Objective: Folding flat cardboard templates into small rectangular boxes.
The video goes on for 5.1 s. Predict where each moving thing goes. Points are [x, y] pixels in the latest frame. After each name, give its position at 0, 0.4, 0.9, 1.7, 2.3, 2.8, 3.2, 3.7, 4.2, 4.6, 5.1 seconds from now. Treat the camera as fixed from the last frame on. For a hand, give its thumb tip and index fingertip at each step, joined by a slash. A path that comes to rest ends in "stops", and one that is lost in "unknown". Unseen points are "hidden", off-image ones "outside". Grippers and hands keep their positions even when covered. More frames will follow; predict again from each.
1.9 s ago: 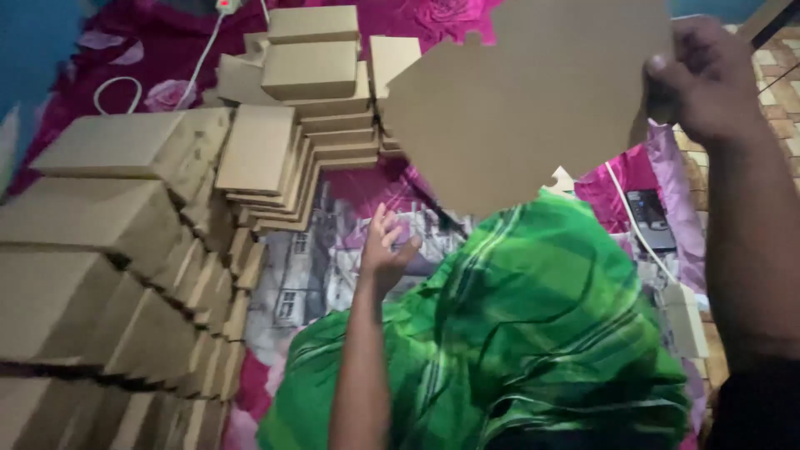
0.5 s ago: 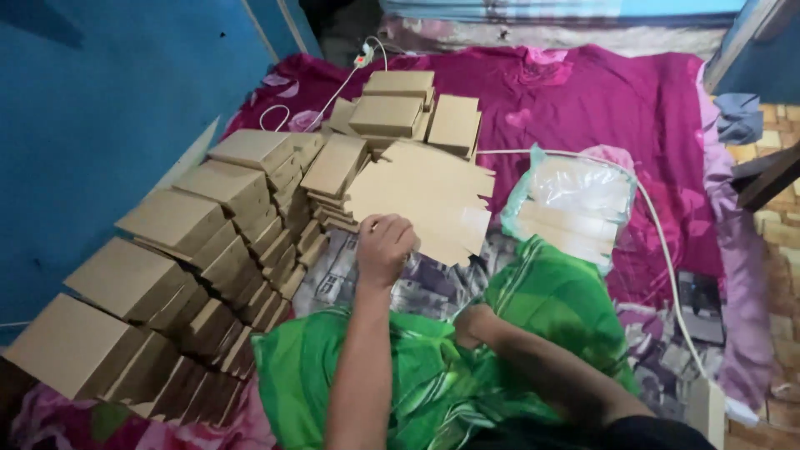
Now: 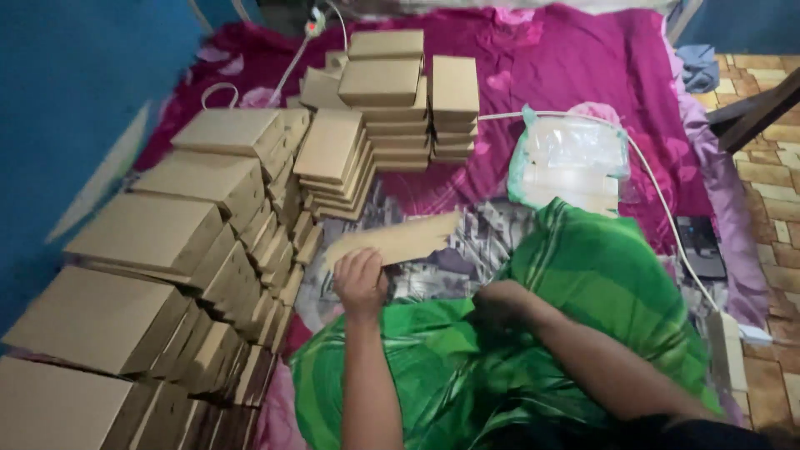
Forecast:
flat brown cardboard box template: [392, 241] [407, 216] [411, 224] [418, 216] stops
left hand: [379, 260]/[385, 258] [423, 253]/[424, 255] [425, 296]/[419, 285] [416, 261]/[413, 255] [434, 263]/[417, 260] [437, 263]/[421, 259] [422, 274]/[414, 272] [434, 260]/[413, 260] [416, 276]/[409, 271] [411, 262]/[412, 268] [401, 251]/[405, 242]
right hand: [471, 318]/[483, 309] [444, 276]/[446, 249] [460, 265]/[466, 267] [454, 254]/[455, 249] [456, 252]/[455, 251] [461, 257]/[465, 258] [461, 259]/[463, 252] [448, 254]/[457, 248] [460, 256]/[459, 249] [466, 265]/[455, 248] [457, 239]/[441, 219]

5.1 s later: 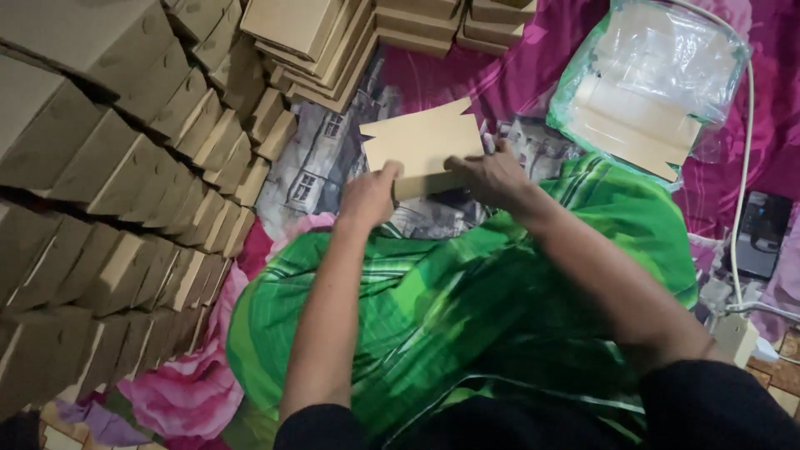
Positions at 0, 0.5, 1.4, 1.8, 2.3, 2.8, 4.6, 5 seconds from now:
flat brown cardboard box template: [424, 150] [419, 147] [420, 149] [422, 150] [421, 152] [418, 157] [439, 179] [429, 170]
left hand: [389, 194]/[396, 182] [413, 186]/[397, 168] [429, 190]/[396, 164] [411, 195]/[397, 169] [389, 204]/[396, 170] [424, 204]/[430, 171] [345, 221]/[375, 217] [399, 208]/[405, 203]
right hand: [463, 188]/[449, 160] [434, 192]/[444, 158] [450, 189]/[448, 158] [457, 193]/[446, 161] [455, 191]/[441, 163] [444, 189]/[439, 159] [468, 180]/[466, 160] [453, 163]/[439, 152]

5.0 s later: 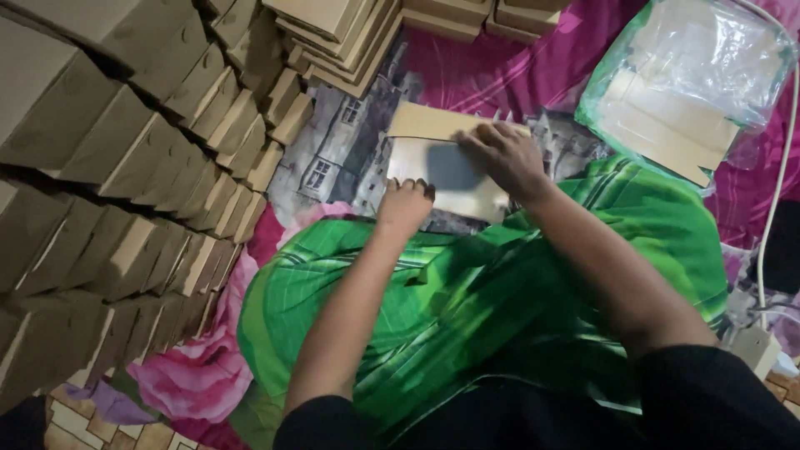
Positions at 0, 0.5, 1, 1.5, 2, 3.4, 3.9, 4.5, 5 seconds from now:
flat brown cardboard box template: [452, 160] [453, 155] [448, 151] [449, 153] [449, 153] [448, 151] [451, 150] [447, 147] [447, 124]
left hand: [418, 199]/[425, 193] [424, 194]/[424, 185] [422, 190]/[426, 189] [441, 183]/[444, 182] [446, 185]/[440, 179] [416, 193]/[407, 186] [444, 189]/[404, 177] [428, 185]/[428, 182] [425, 132]/[415, 134]
right hand: [479, 154]/[465, 142] [466, 209]/[477, 196] [483, 193]/[474, 181] [464, 186]/[472, 174] [472, 190]/[474, 177] [472, 193]/[486, 181] [457, 188]/[483, 179] [481, 186]/[471, 166] [478, 150]/[470, 121]

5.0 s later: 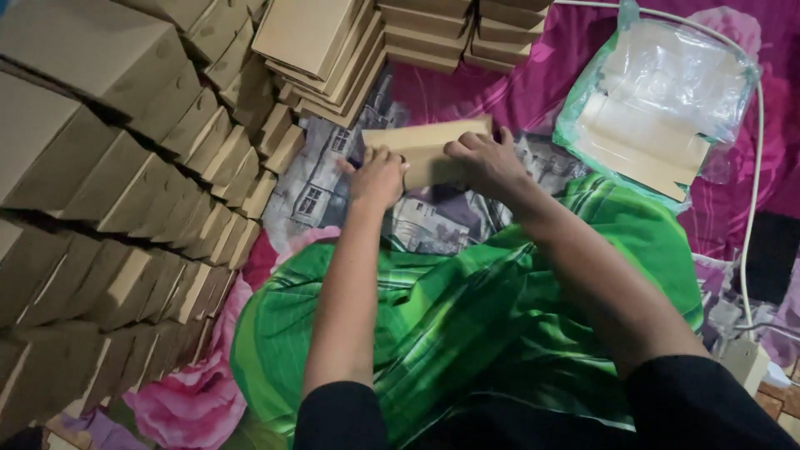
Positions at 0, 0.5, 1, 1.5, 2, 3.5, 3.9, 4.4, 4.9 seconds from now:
flat brown cardboard box template: [428, 153] [425, 150] [427, 150] [425, 152] [425, 152] [432, 152] [469, 125] [462, 150] [466, 158]
left hand: [406, 162]/[398, 163] [409, 168]/[403, 149] [428, 175]/[398, 150] [433, 174]/[398, 153] [412, 180]/[401, 159] [426, 175]/[429, 131] [424, 149]/[430, 153] [428, 206]/[431, 207] [430, 243]/[429, 226]
right hand: [460, 175]/[450, 149] [460, 167]/[453, 143] [440, 176]/[447, 157] [450, 179]/[455, 162] [468, 171]/[469, 163] [514, 149]/[511, 129] [537, 116]/[529, 112] [466, 205]/[460, 193] [444, 225]/[442, 207]

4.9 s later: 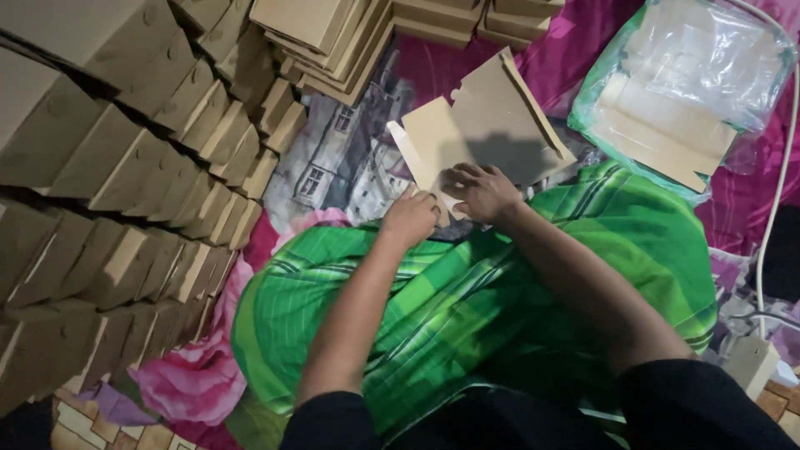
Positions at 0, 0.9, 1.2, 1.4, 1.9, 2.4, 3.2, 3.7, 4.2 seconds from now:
left hand: [436, 227]/[436, 210] [433, 200]/[428, 190] [431, 199]/[423, 194] [431, 199]/[424, 193] [435, 201]/[433, 200] [425, 196]/[423, 193] [444, 188]/[437, 184] [445, 182]/[434, 174] [451, 183]/[436, 168]
right hand: [451, 210]/[450, 191] [449, 198]/[449, 186] [450, 198]/[450, 187] [449, 200]/[450, 189] [444, 199]/[449, 183] [478, 187]/[477, 181] [471, 178]/[474, 176] [467, 188]/[477, 169] [471, 188]/[478, 169]

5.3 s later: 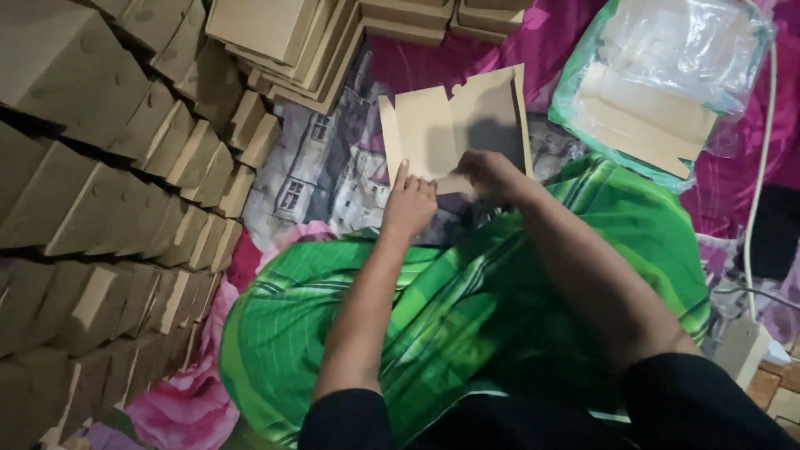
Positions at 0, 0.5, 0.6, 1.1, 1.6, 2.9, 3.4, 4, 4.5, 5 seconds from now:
flat brown cardboard box template: [455, 135] [418, 160] [417, 159] [415, 157] [414, 157] [417, 161] [397, 174] stops
left hand: [429, 195]/[434, 183] [408, 212]/[406, 212] [414, 213]/[412, 215] [417, 208]/[412, 206] [408, 202]/[409, 198] [418, 198]/[418, 193] [403, 215]/[403, 215] [422, 232]/[415, 223] [427, 209]/[415, 191] [422, 209]/[412, 195]
right hand: [460, 176]/[459, 167] [450, 203]/[448, 194] [447, 206]/[441, 195] [433, 202]/[438, 197] [435, 194]/[438, 194] [437, 187]/[439, 185] [477, 213]/[466, 201] [470, 221]/[463, 208] [452, 208]/[460, 184] [450, 209]/[458, 176]

